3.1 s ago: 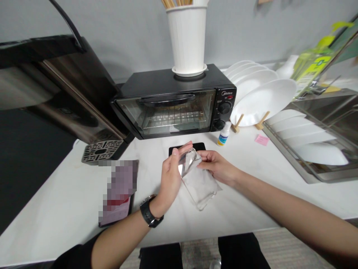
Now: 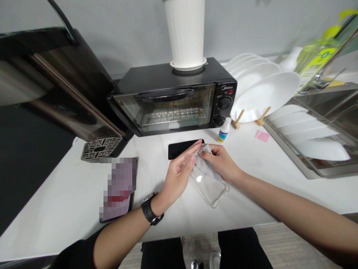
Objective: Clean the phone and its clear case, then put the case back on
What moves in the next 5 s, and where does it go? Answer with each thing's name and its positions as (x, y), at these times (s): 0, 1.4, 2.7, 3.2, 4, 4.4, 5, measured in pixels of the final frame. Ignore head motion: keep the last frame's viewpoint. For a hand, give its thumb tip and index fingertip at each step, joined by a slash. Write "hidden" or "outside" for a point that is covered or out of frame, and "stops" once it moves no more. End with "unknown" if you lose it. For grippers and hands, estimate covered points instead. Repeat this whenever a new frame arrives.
clear phone case: (208, 178) (193, 165) (209, 198) (214, 203) (200, 198) (202, 200) (200, 204)
gray cleaning cloth: (209, 166) (197, 167) (210, 189) (214, 189) (239, 170) (200, 193) (209, 179)
left hand: (197, 155)/(203, 144) (178, 148)/(185, 139) unknown
right hand: (195, 153)/(200, 158) (191, 166)/(191, 164) (204, 184)/(207, 181) (207, 182)/(207, 178) (240, 171)/(223, 159) (195, 218)/(190, 190) (204, 204)/(195, 187)

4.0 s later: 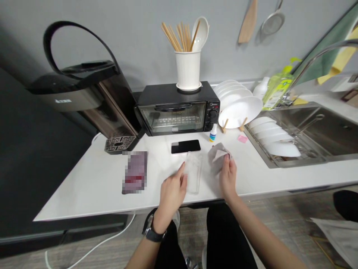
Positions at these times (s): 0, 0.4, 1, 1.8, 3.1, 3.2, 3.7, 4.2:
gray cleaning cloth: (219, 157) (193, 175) (200, 166) (209, 150) (184, 157) (184, 152) (186, 144) (188, 139)
left hand: (186, 175)/(186, 163) (181, 178)/(187, 164) (182, 180)/(186, 165) (189, 148)/(187, 137) (181, 142)/(191, 142) (177, 140)/(188, 138) (178, 141)/(188, 138) (181, 141)/(191, 137)
right hand: (219, 156)/(210, 151) (189, 191)/(186, 173) (196, 182)/(190, 172) (217, 145)/(212, 152) (188, 173)/(178, 153) (190, 163)/(181, 148) (191, 157)/(186, 140) (191, 154)/(188, 134)

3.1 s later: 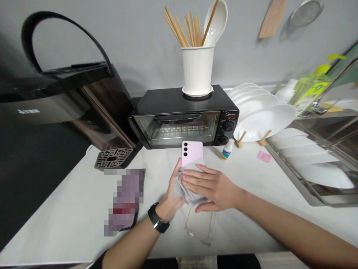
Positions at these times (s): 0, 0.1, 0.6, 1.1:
gray cleaning cloth: (191, 186) (192, 179) (194, 167) (197, 160)
right hand: (197, 212)/(183, 179) (200, 197)/(188, 173) (201, 186)/(195, 160) (201, 181)/(198, 153)

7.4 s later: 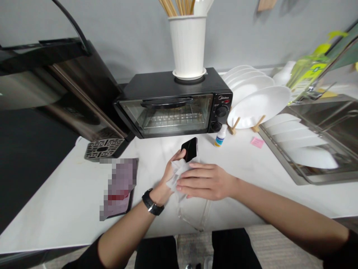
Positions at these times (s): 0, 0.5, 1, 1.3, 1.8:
gray cleaning cloth: (181, 175) (182, 169) (188, 161) (190, 162) (204, 149)
pale pink smartphone: hidden hidden (183, 156) (183, 154) (181, 145)
right hand: (189, 192)/(179, 187) (193, 184)/(184, 173) (197, 172)/(189, 161) (200, 168)/(189, 161) (198, 148)/(204, 155)

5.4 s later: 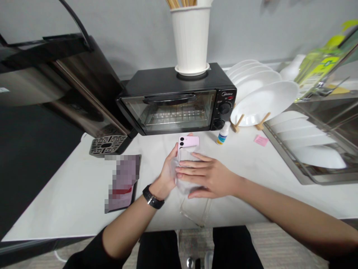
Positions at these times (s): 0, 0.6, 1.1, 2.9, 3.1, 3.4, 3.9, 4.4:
gray cleaning cloth: (187, 170) (199, 148) (189, 160) (188, 157) (187, 168) (188, 164) (194, 159) (186, 169)
right hand: (189, 195)/(178, 172) (190, 177)/(186, 149) (189, 187)/(180, 161) (187, 185)/(184, 148) (187, 196)/(178, 157) (188, 194)/(179, 158) (188, 185)/(182, 153) (189, 194)/(177, 159)

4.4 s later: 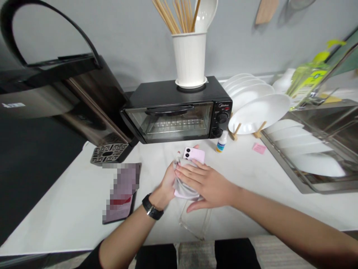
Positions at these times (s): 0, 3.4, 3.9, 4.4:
gray cleaning cloth: (186, 178) (186, 168) (180, 182) (188, 204)
right hand: (189, 204)/(178, 168) (193, 182)/(185, 159) (189, 195)/(177, 174) (192, 199)/(179, 188)

